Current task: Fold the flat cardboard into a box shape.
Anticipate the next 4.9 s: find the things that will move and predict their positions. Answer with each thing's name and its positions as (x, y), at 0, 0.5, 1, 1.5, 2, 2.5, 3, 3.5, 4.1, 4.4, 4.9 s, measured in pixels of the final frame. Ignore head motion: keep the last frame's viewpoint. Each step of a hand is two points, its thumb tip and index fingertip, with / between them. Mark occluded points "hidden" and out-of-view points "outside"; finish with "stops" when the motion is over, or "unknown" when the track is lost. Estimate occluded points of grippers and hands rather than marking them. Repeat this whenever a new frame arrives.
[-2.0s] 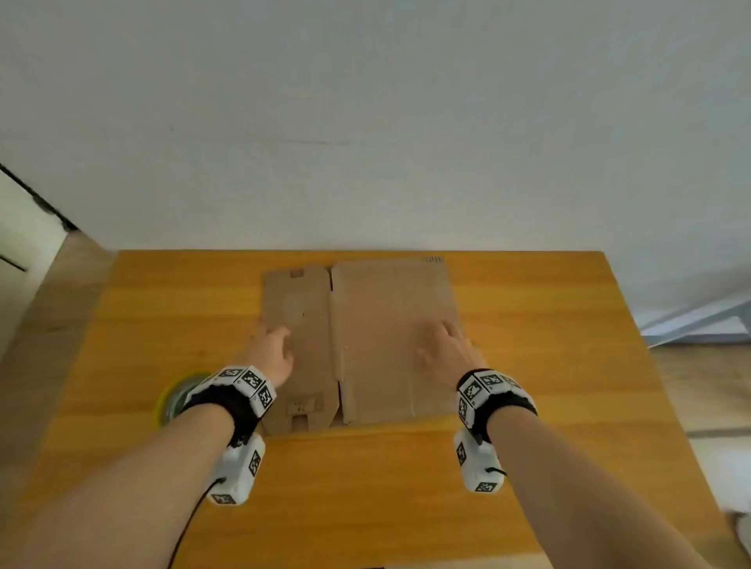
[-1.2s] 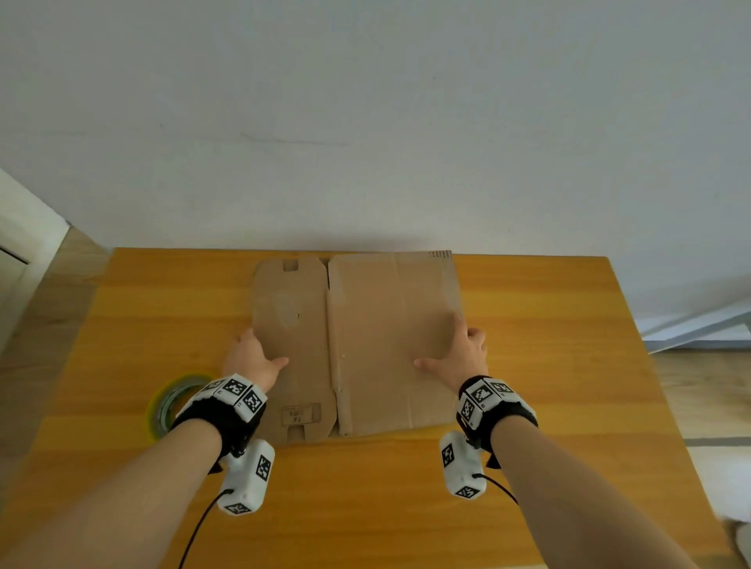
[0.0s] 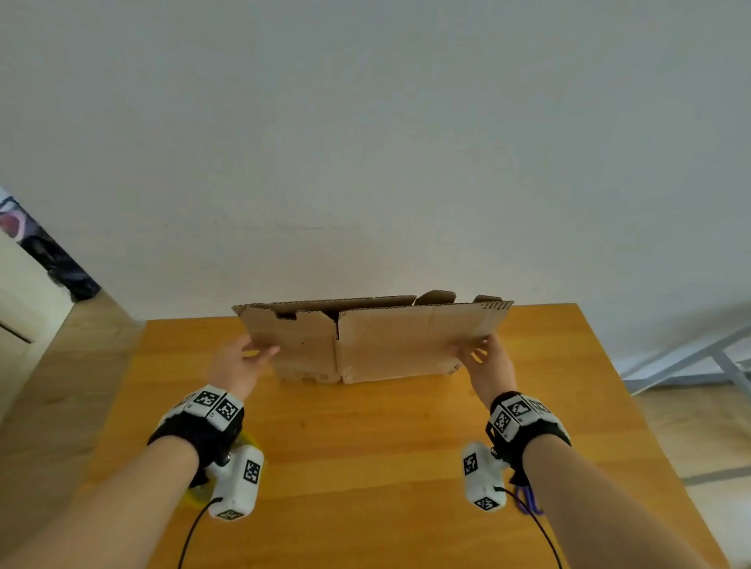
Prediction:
brown cardboard box: (371, 340) (372, 325) (368, 329) (359, 341) (363, 339) (364, 338) (364, 341) (362, 342) (359, 341) (360, 344) (363, 352)
left hand: (280, 346)/(266, 342) (279, 337)/(275, 313) (280, 305)/(288, 294) (280, 309)/(294, 316) (306, 327)/(299, 301) (302, 335)/(292, 297) (288, 348)/(290, 311) (298, 343)/(295, 313) (307, 343)/(296, 311) (307, 343)/(296, 311) (304, 342)/(281, 317)
right hand: (456, 346)/(470, 334) (451, 331)/(464, 311) (435, 342)/(440, 322) (451, 324)/(432, 334) (437, 325)/(428, 312) (433, 337)/(434, 299) (454, 295)/(420, 305) (418, 350)/(424, 303) (371, 315)/(380, 254) (359, 314)/(372, 255) (341, 361)/(353, 307)

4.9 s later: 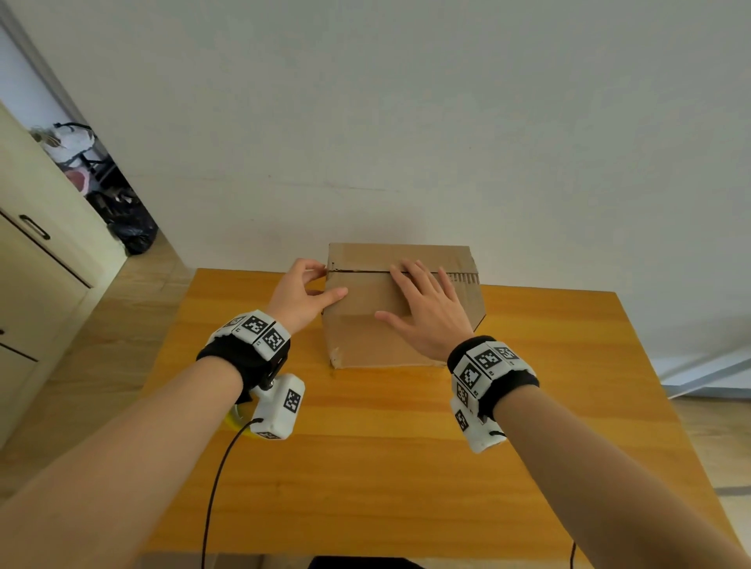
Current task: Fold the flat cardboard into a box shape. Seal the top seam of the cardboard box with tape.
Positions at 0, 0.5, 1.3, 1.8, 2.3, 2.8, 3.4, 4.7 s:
yellow tape roll: (246, 417) (246, 417) (258, 384) (264, 271) (355, 243) (377, 256) (395, 250) (424, 244)
left hand: (345, 289)/(325, 265) (305, 368)/(300, 369) (280, 403)/(271, 403) (287, 293)/(286, 275) (368, 282)/(370, 264) (387, 292)/(387, 274) (409, 269)/(396, 260) (399, 249)/(395, 243)
right hand: (378, 309)/(393, 262) (370, 316)/(394, 269) (372, 312)/(396, 267) (371, 315)/(394, 268) (404, 275)/(397, 278) (412, 269)/(413, 274) (432, 266)/(440, 273) (462, 263)/(462, 269)

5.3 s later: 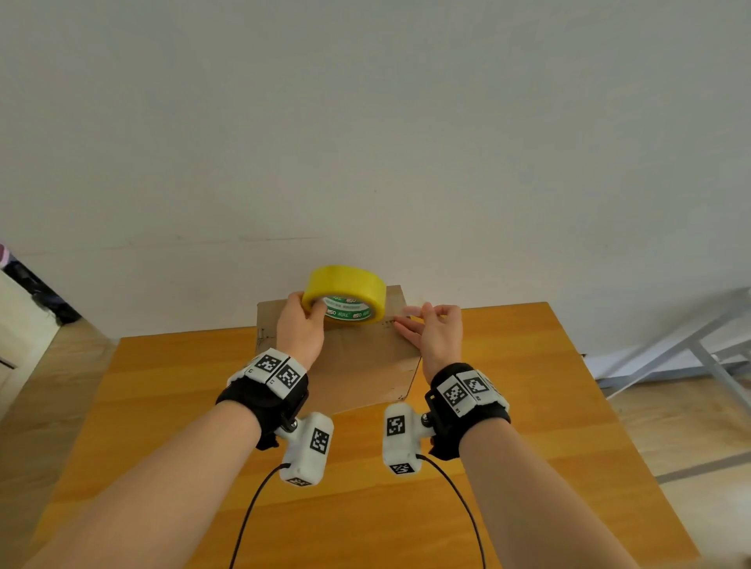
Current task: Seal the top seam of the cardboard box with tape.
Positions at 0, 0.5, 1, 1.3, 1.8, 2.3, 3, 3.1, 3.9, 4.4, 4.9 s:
yellow tape roll: (346, 294) (359, 293) (366, 293) (365, 295) (364, 295) (363, 293) (365, 293) (357, 292) (262, 300) (255, 302) (215, 319)
left hand: (320, 296)/(317, 296) (332, 293)/(320, 284) (343, 292)/(330, 279) (345, 294)/(332, 281) (347, 302)/(329, 283) (345, 301)/(332, 283) (343, 292)/(330, 284) (335, 288)/(322, 278) (236, 288)/(259, 260) (224, 300)/(226, 288) (188, 317)/(202, 288)
right hand: (430, 303)/(429, 307) (432, 311)/(432, 312) (429, 316)/(427, 319) (412, 323)/(420, 336) (403, 299)/(390, 314) (384, 383)/(387, 283) (397, 370)/(379, 289) (399, 367)/(383, 285) (394, 366)/(381, 282) (399, 367)/(384, 282) (404, 367)/(388, 283)

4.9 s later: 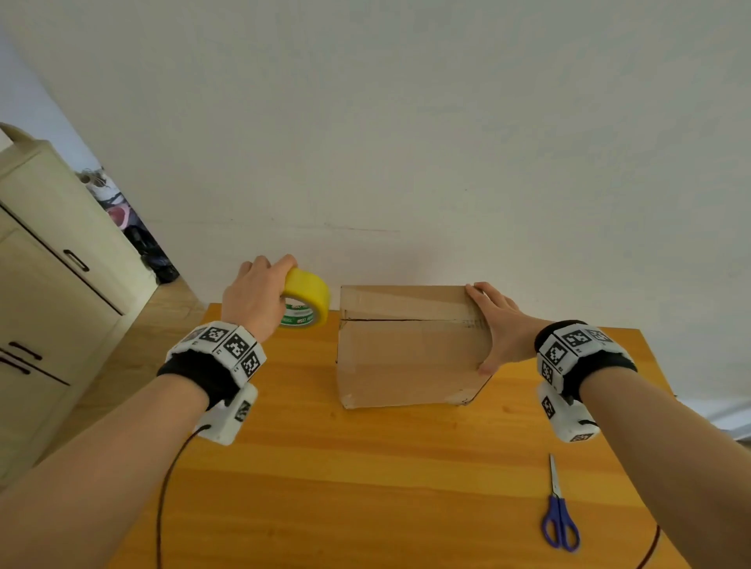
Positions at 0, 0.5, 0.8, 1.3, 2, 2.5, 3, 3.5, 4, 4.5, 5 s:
brown cardboard box: (413, 344) (408, 344) (408, 344) (401, 343) (398, 342) (398, 341) (386, 346) (407, 346) (431, 344) (430, 327) (432, 322)
yellow tape roll: (299, 298) (294, 317) (295, 316) (291, 316) (288, 318) (291, 325) (288, 329) (299, 329) (318, 352) (315, 378) (339, 390)
left hand: (276, 293)/(291, 267) (273, 311)/(286, 288) (277, 310)/(288, 288) (273, 308)/(282, 285) (270, 312)/(280, 289) (270, 321)/(281, 296) (270, 325)/(280, 301) (288, 328)/(294, 302) (334, 339)/(329, 336) (345, 365)/(330, 354) (357, 376)/(362, 355)
right hand: (474, 374)/(465, 285) (472, 374)/(461, 284) (471, 373)/(461, 282) (430, 379)/(420, 272) (374, 378)/(353, 286) (372, 375)/(353, 287) (333, 389)/(331, 293) (313, 374)/(321, 306) (343, 377)/(346, 316) (372, 357)/(357, 318) (394, 361)/(360, 329)

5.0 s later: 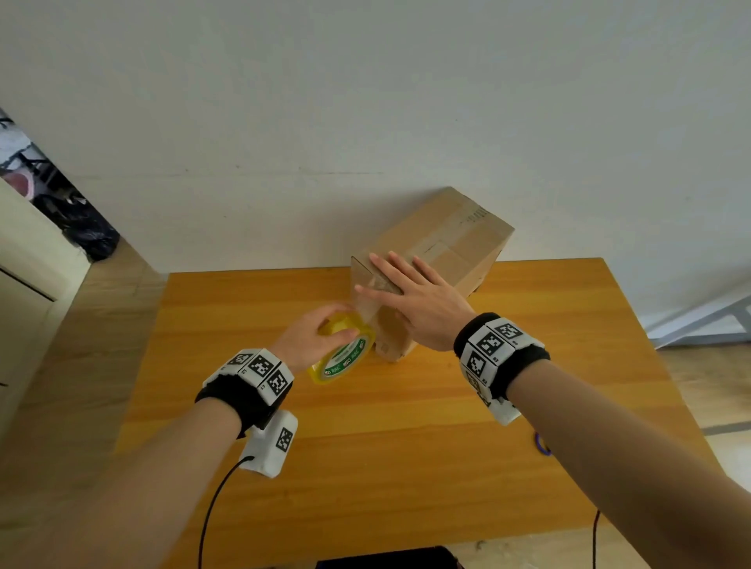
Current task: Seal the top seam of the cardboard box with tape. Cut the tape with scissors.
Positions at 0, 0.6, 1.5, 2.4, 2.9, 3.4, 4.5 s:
brown cardboard box: (429, 266) (447, 275) (481, 287) stops
yellow tape roll: (341, 346) (382, 367) (435, 380) (446, 375) (443, 376) (425, 385) (426, 394)
blue-handled scissors: (541, 442) (541, 442) hidden (550, 412) (537, 412) (519, 435) (504, 376)
left hand: (359, 330)/(360, 309) (413, 356)/(403, 328) (468, 368)/(446, 343) (471, 361)/(453, 339) (463, 361)/(451, 340) (451, 364)/(442, 345) (455, 363)/(443, 350)
right hand: (395, 310)/(357, 281) (452, 324)/(399, 302) (510, 354)/(522, 299) (551, 435)/(557, 432) (537, 432)/(539, 437) (518, 458)/(533, 456) (497, 383)/(505, 387)

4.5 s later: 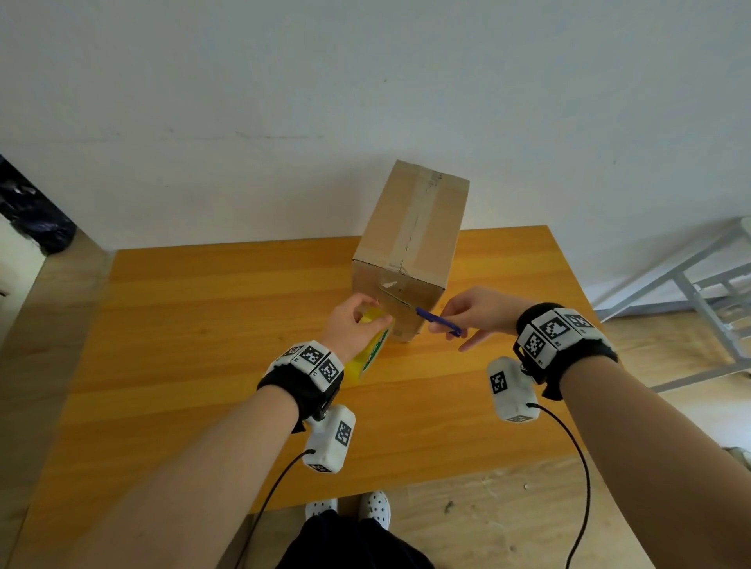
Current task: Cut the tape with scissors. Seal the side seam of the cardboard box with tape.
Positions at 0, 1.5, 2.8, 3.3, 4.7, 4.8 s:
yellow tape roll: (366, 345) (343, 332) (323, 338) (324, 326) (352, 320) (345, 319)
blue-handled scissors: (427, 316) (423, 340) (379, 371) stops
left hand: (391, 314)/(382, 304) (384, 284)/(359, 289) (347, 310)/(347, 303) (350, 299)/(352, 293) (368, 309)/(365, 301) (364, 307)/(353, 310)
right hand: (427, 327)/(438, 333) (422, 356)/(444, 359) (387, 341)/(389, 347) (398, 272)/(400, 234) (398, 273)/(400, 284) (399, 282)/(399, 292)

